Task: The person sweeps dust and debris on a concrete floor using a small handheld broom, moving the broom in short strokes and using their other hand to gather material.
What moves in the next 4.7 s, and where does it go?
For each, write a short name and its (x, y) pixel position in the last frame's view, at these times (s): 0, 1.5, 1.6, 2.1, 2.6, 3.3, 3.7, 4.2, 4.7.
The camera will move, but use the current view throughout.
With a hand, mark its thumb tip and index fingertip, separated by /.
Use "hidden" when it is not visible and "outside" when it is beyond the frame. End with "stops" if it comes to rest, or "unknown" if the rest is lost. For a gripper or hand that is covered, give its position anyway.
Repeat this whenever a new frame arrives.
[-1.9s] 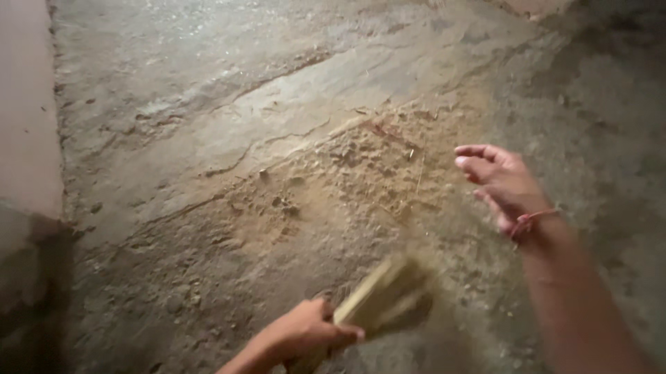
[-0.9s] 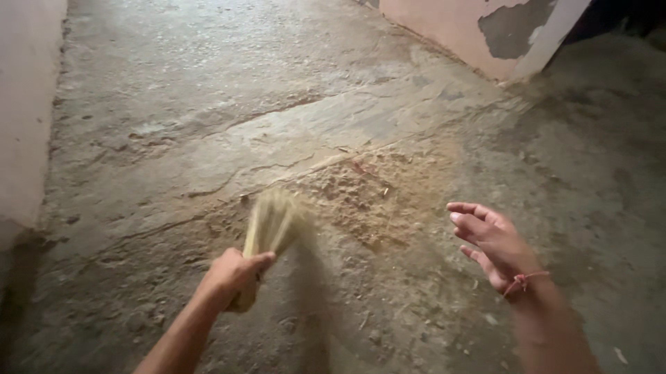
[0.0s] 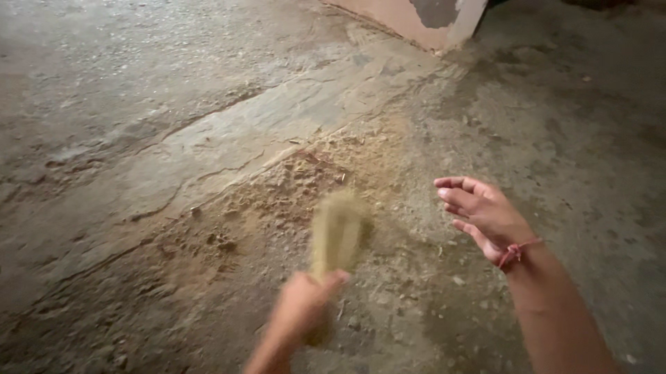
small straw hand broom: (335, 255) (436, 228) (457, 243) (447, 276) (441, 240) (401, 218) (480, 248) (463, 267) (351, 231)
left hand: (344, 282)/(335, 297) (423, 248)/(430, 260) (419, 269)/(411, 269) (323, 209)/(322, 211) (298, 209)/(304, 211) (279, 228)/(297, 224) (281, 220)/(298, 214) (294, 219)/(313, 211) (331, 259)/(338, 275)
right hand: (440, 192)/(435, 187) (427, 277)/(429, 271) (465, 290)/(472, 287) (474, 321)/(482, 308) (454, 276)/(458, 268) (421, 257)/(430, 252) (464, 236)/(462, 243) (446, 259)/(437, 266) (323, 273)/(330, 264)

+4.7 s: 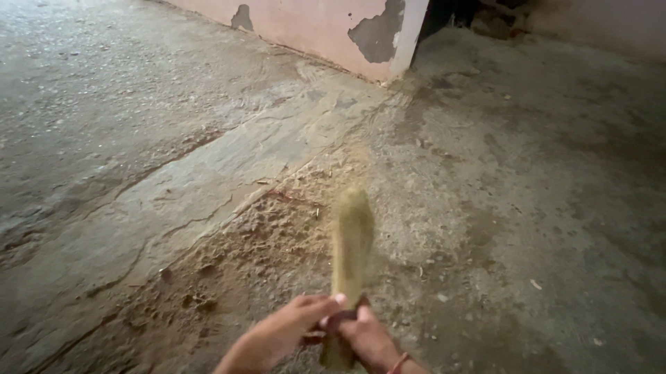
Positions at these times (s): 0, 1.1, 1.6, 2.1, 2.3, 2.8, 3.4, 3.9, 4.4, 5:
small straw hand broom: (350, 270) (228, 287) (234, 300) (306, 296) (217, 272) (278, 284) outside (355, 320) (291, 286) (356, 324)
left hand: (337, 304)/(344, 319) (244, 308)/(243, 325) (238, 307)/(236, 323) (290, 332)/(299, 323) (230, 285)/(229, 293) (274, 305)/(269, 311) outside (346, 367)/(322, 373) (302, 321)/(286, 328) (354, 347)/(343, 362)
right hand: (329, 320)/(332, 308) (351, 285)/(340, 271) (347, 287)/(338, 277) (354, 270)/(344, 262) (367, 268)/(359, 259) (355, 268)/(347, 260) (362, 261)/(353, 256) (406, 255)/(398, 250) (443, 260)/(436, 255) (461, 272)/(455, 265)

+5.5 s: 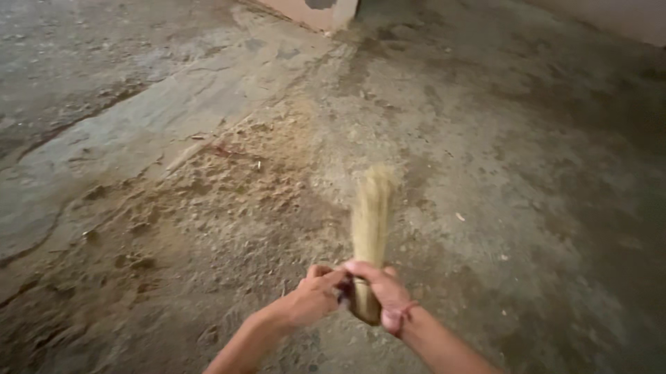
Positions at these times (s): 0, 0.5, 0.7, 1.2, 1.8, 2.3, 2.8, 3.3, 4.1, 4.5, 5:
small straw hand broom: (368, 241) (398, 274) (322, 260) (281, 270) (218, 220) (214, 239) (209, 154) (234, 247) (233, 267) (207, 149) (196, 200)
left hand: (330, 300)/(346, 279) (256, 286)/(273, 272) (240, 275)/(255, 264) (160, 257)/(185, 246) (49, 257)/(73, 242) outside (17, 260)/(39, 236) (23, 275)/(34, 253) (18, 322)/(19, 283) (7, 328)/(7, 296) (1, 340)/outside
right hand: (354, 266)/(347, 270) (379, 275)/(374, 282) (318, 271)/(316, 281) (269, 274)/(265, 290) (214, 253)/(237, 259) (256, 219)/(243, 207) (242, 137)/(241, 133) (258, 198)/(250, 199) (257, 212)/(247, 214) (222, 171)/(223, 164) (218, 175)/(221, 170)

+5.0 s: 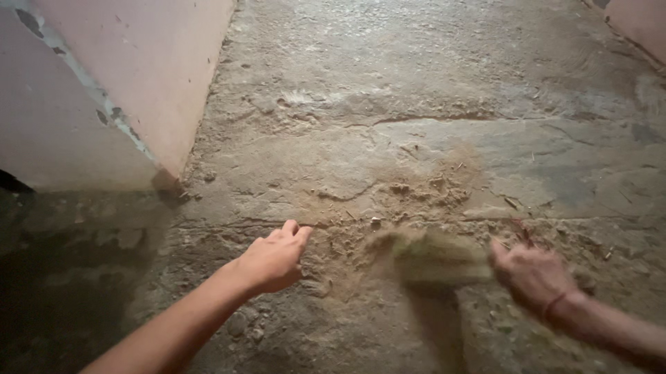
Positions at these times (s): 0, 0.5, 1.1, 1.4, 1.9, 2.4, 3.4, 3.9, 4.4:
small straw hand broom: (458, 262) (396, 318) (465, 228) (376, 328) (435, 238) (406, 230) (390, 208) (332, 239) (247, 279)
left hand: (288, 267)/(304, 229) (292, 241)/(320, 227) (275, 248)/(295, 228) (270, 247)/(290, 228) (260, 250)/(281, 220) (258, 240)/(275, 201) (237, 198)/(255, 171) (235, 200)/(245, 167) (217, 183)/(236, 166)
right hand: (503, 262)/(509, 259) (454, 318)/(451, 312) (467, 267)/(471, 262) (429, 316)/(431, 310) (436, 280)/(443, 266) (452, 244)/(452, 236) (405, 249)/(419, 224) (381, 252)/(374, 233) (309, 271)/(302, 249)

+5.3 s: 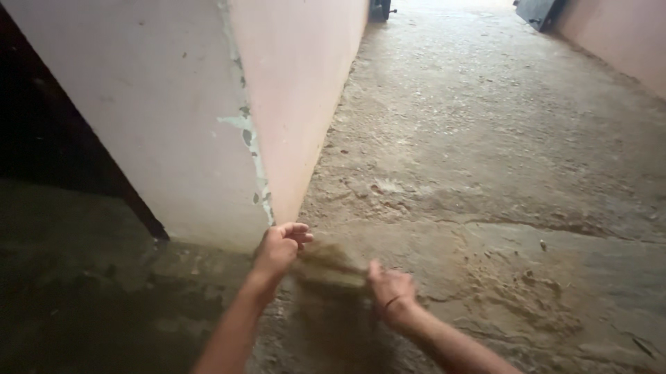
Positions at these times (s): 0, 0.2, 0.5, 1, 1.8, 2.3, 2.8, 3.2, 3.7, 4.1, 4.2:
small straw hand broom: (341, 272) (434, 243) (365, 338) (474, 289) outside outside outside outside (600, 365) outside outside
left hand: (293, 245)/(308, 227) (294, 254)/(310, 239) (326, 266)/(344, 256) (344, 287)/(360, 279) (425, 314)/(438, 309) (463, 318)/(458, 321) (491, 322)/(486, 319) (525, 348)/(515, 354) outside outside outside
right hand: (380, 292)/(384, 272) (437, 264)/(448, 247) (416, 354)/(415, 321) (512, 329)/(514, 299) outside outside outside outside outside outside outside

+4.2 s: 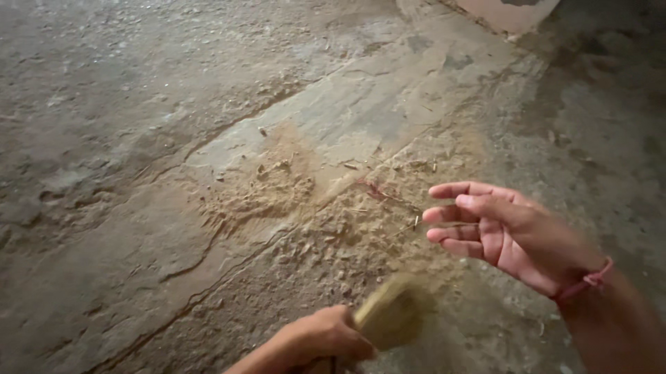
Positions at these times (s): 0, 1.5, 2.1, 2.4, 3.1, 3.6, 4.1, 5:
small straw hand broom: (377, 324) (323, 262) (339, 271) (317, 234) (401, 320) (435, 318) (464, 303) (395, 308)
left hand: (365, 348)/(353, 342) (333, 282)/(323, 290) (341, 280)/(332, 289) (331, 241)/(334, 256) (305, 279)/(317, 277) (308, 270)/(319, 270) (307, 270)/(318, 270) (312, 274)/(319, 273)
right hand: (463, 199)/(437, 195) (501, 199)/(492, 193) (469, 211)/(463, 205) (387, 266)/(393, 261) (398, 305)/(380, 317) (430, 293)/(409, 303) (452, 278)/(437, 287) (391, 285)/(364, 302)

